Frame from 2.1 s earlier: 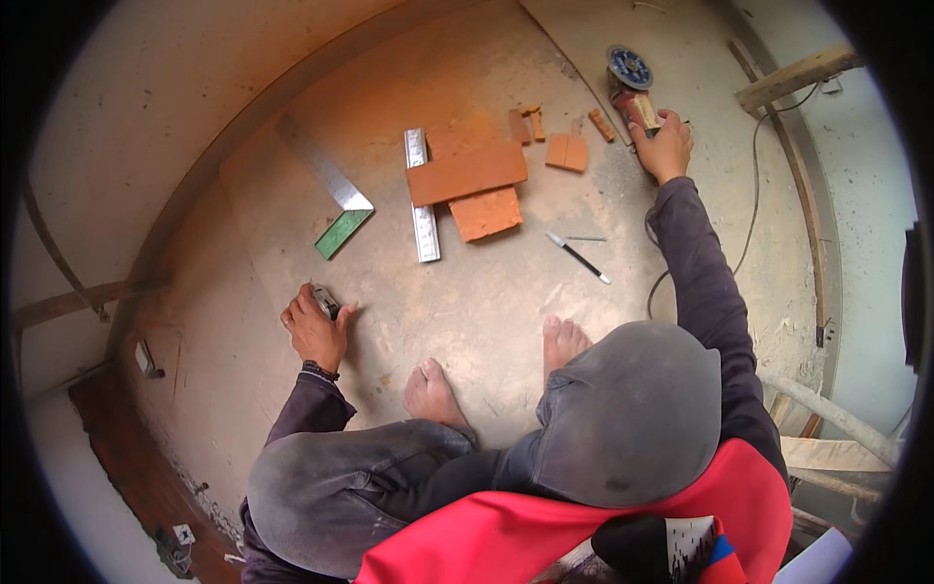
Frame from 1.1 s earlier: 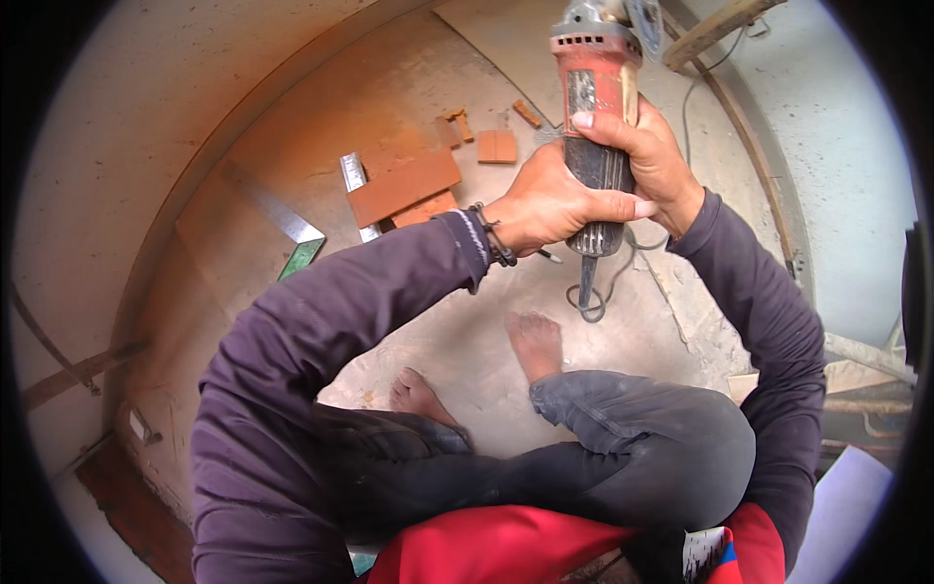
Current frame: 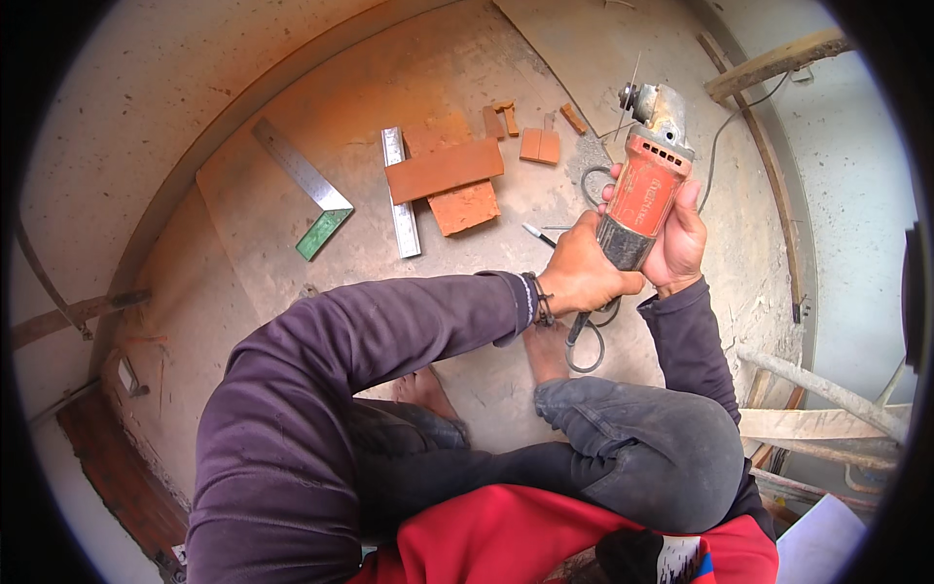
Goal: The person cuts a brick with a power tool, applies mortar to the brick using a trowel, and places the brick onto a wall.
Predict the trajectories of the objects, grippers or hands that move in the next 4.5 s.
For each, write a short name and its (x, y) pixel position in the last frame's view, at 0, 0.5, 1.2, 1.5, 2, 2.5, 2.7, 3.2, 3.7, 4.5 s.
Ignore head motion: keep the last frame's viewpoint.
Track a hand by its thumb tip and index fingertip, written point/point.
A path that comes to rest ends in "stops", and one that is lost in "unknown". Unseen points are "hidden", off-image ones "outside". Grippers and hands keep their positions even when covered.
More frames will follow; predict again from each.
red angle grinder: (644, 190) (649, 190) (612, 170) (552, 160) (521, 175) (472, 161) (468, 157) (458, 155) stops
long thin terracotta brick: (445, 169) (445, 169) (445, 169) (445, 169) (445, 169) (422, 155) stops
left hand: (638, 278)/(616, 227) (638, 278)/(597, 222) (622, 267)/(614, 212) (593, 162)/(578, 156) (478, 193)/(448, 139) (429, 167)/(402, 131) (428, 169)/(404, 134) (426, 170)/(410, 137) (434, 168)/(414, 137) (434, 170)/(413, 136)
right hand: (701, 183)/(633, 151) (708, 182)/(637, 149) (602, 192)/(592, 160) (539, 205)/(562, 164) (511, 212)/(511, 193) (466, 196)/(478, 179) (463, 189)/(477, 173) (452, 189)/(467, 170) stops

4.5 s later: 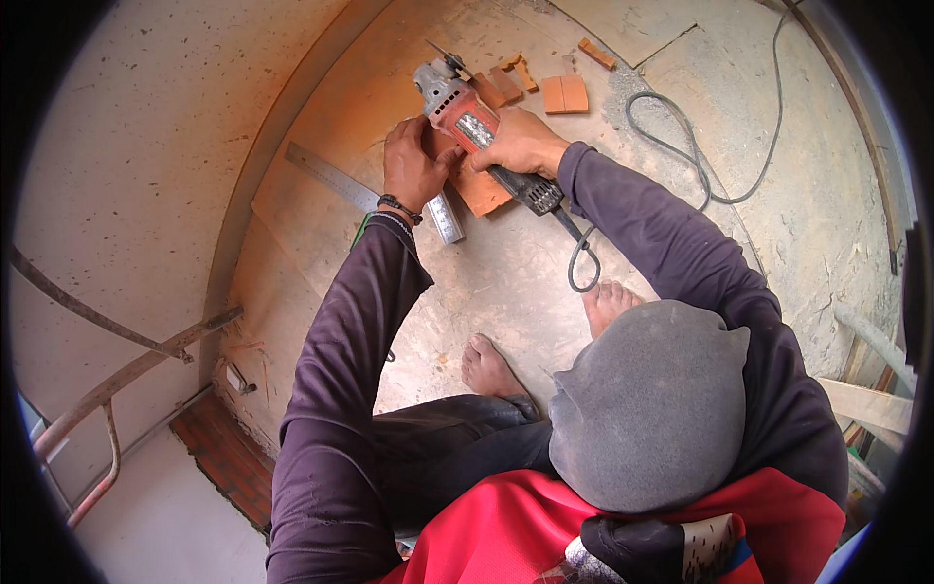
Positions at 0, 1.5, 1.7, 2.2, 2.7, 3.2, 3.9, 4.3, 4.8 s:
red angle grinder: (474, 131) (475, 130) (474, 129) (475, 131) (480, 135) (483, 137) (493, 148) (496, 151) (498, 155)
right hand: (477, 170)/(493, 146) (476, 171)/(492, 150) (475, 167)/(490, 147) (475, 168)/(489, 148) (480, 174)/(493, 158) (482, 176)/(497, 157) (494, 186)/(509, 169) (496, 190)/(511, 172) (499, 195)/(514, 178)

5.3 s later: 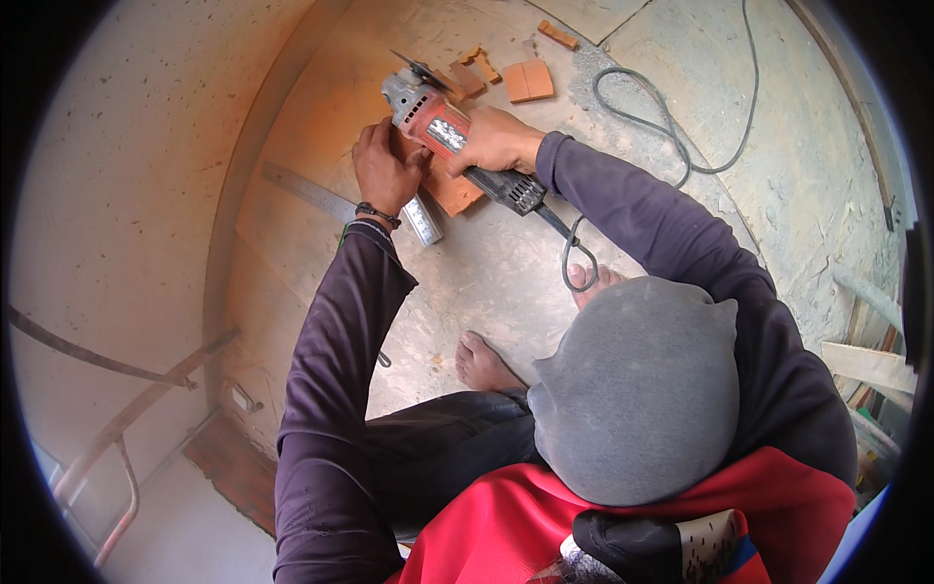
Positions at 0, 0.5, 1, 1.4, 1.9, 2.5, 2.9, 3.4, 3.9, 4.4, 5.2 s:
red angle grinder: (448, 134) (443, 129) (446, 131) (446, 130) (453, 141) (455, 141) (458, 143) (460, 145) (463, 147) (472, 152) (514, 96)
right hand: (451, 176)/(468, 153) (448, 170)/(464, 152) (451, 174)/(465, 155) (450, 172)/(465, 157) (460, 183)/(475, 165) (460, 184)/(479, 168) (463, 186)/(481, 170) (466, 187)/(484, 172) (468, 190)/(483, 174) (475, 197)/(490, 180) (503, 132)/(499, 125)

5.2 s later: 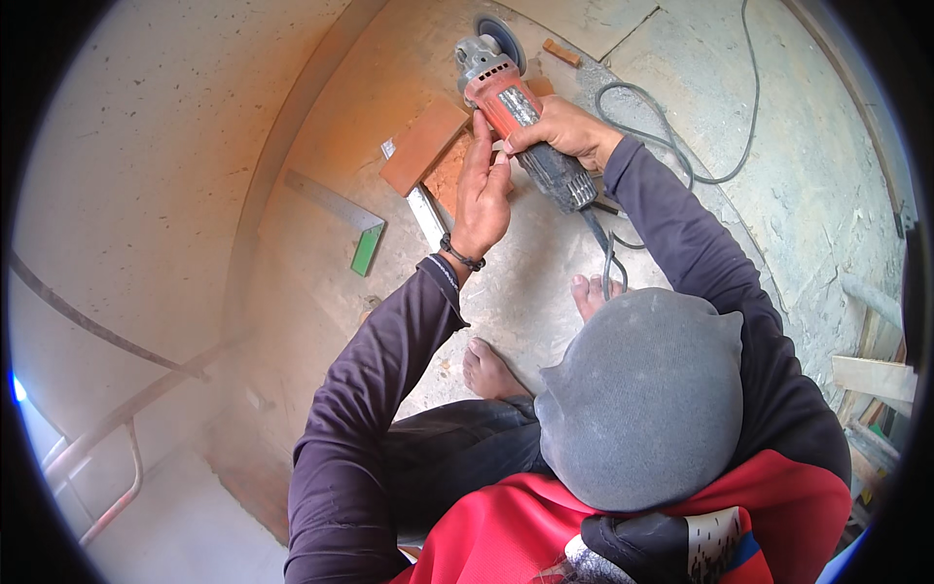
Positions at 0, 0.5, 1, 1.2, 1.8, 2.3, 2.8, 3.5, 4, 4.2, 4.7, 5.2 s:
red angle grinder: (518, 111) (515, 111) (541, 69) (582, 35) (605, 28) (609, 25) (603, 26) (576, 3) hidden hidden hidden hidden
long thin terracotta brick: (425, 146) (425, 146) (431, 129) (429, 134) (409, 162) (324, 302) (256, 340) (225, 453) (231, 439) (278, 476) outside (471, 527)
left hand: (506, 159)/(476, 116) (522, 162)/(475, 106) (458, 157)/(421, 129) (440, 162)/(402, 135) (432, 200)/(403, 165) (336, 339)/(375, 261) (266, 343)/(314, 272) (253, 413)/(259, 365) (263, 397)/(256, 384) (298, 443)/(312, 434) (416, 569)/(436, 561) (459, 510)/(499, 507)
right hand: (507, 145)/(506, 139) (505, 150)/(506, 141) (536, 99)/(555, 82) (584, 66)/(601, 44) (622, 53)/(629, 30) (624, 57)/(629, 27) (619, 59)/(620, 25) (561, 21)/outside (445, 238)/(436, 212) (566, 315)/(529, 267) (412, 490)/(401, 448) (371, 553)/(364, 532)

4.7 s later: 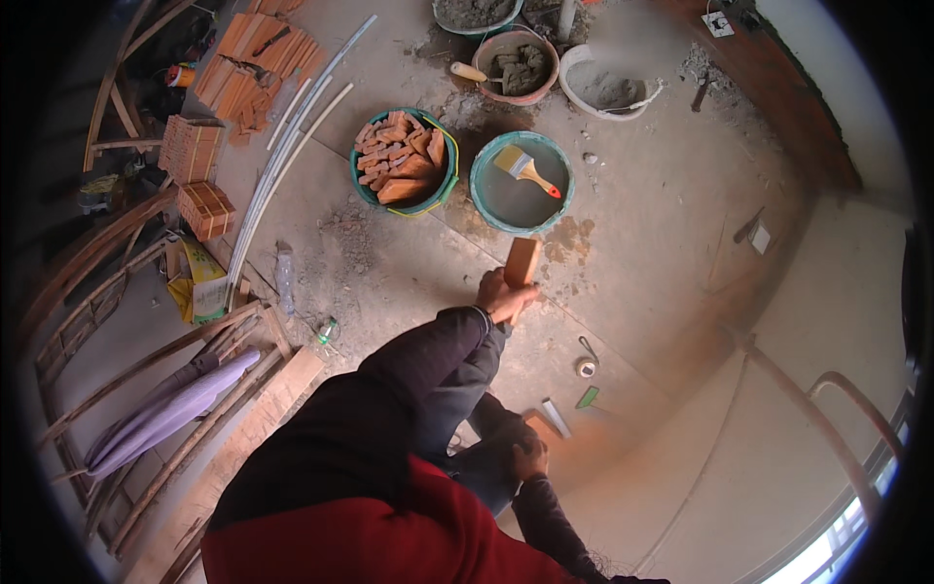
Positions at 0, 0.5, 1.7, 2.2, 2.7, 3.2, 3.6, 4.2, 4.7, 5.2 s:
long thin terracotta brick: (518, 274) (512, 209) (506, 227) (644, 178) (711, 170) (695, 155) (683, 143) (665, 128) (670, 117) (679, 92)
pale bucket of dry cement: (604, 80) (604, 80) (604, 80) (604, 80) (604, 80) (604, 84) (659, 79) (766, 200) (727, 278) (738, 241)
left hand: (538, 288)/(523, 289) (531, 200)/(496, 202) (505, 205)/(511, 222) (654, 178)/(647, 182) (721, 173)/(709, 166) (684, 191)/(668, 191) (674, 189)/(660, 193) (673, 127)/(657, 123) (675, 115)/(662, 112) (681, 86)/(670, 88)
right hand: (512, 447)/(524, 438) (552, 377)/(566, 362) (605, 349)/(610, 341) (607, 326)/(610, 319) (655, 249)/(657, 248) (644, 97)/(643, 102) (671, 68)/(669, 79) (770, 239)/(770, 247) (738, 330)/(744, 335) (757, 259)/(756, 260)

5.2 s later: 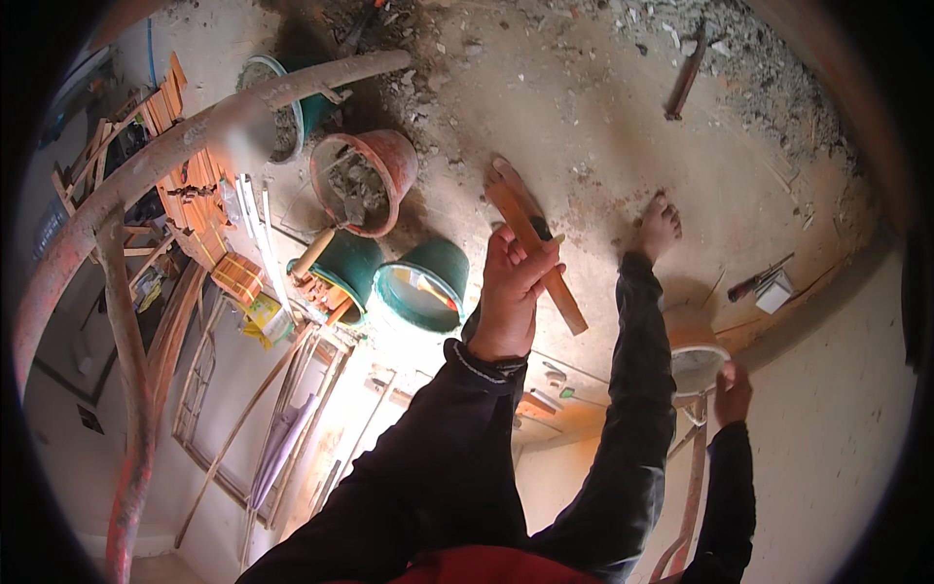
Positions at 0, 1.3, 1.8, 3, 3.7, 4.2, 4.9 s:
long thin terracotta brick: (537, 257) (412, 135) (356, 187) (348, 99) (434, 30) (344, 36) (340, 19)
reddish bucket of mortar: (362, 181) (357, 175) hidden (555, 57) (535, 61) stops
wooden-handled trowel: (318, 247) (318, 247) (318, 247) (318, 247) (628, 74) (605, 68) (619, 46)
left hand: (541, 245)/(530, 230) (436, 174)/(359, 117) (387, 228)/(312, 185) (355, 89)/(336, 47) (438, 17)/(446, 6) (271, 9)/outside outside
right hand: (719, 375)/(724, 367) (388, 151)/(390, 155) (414, 139)/(416, 149) (524, 18)/(545, 27) (682, 153)/(657, 96) (663, 87)/(681, 82) (695, 66)/(717, 66)

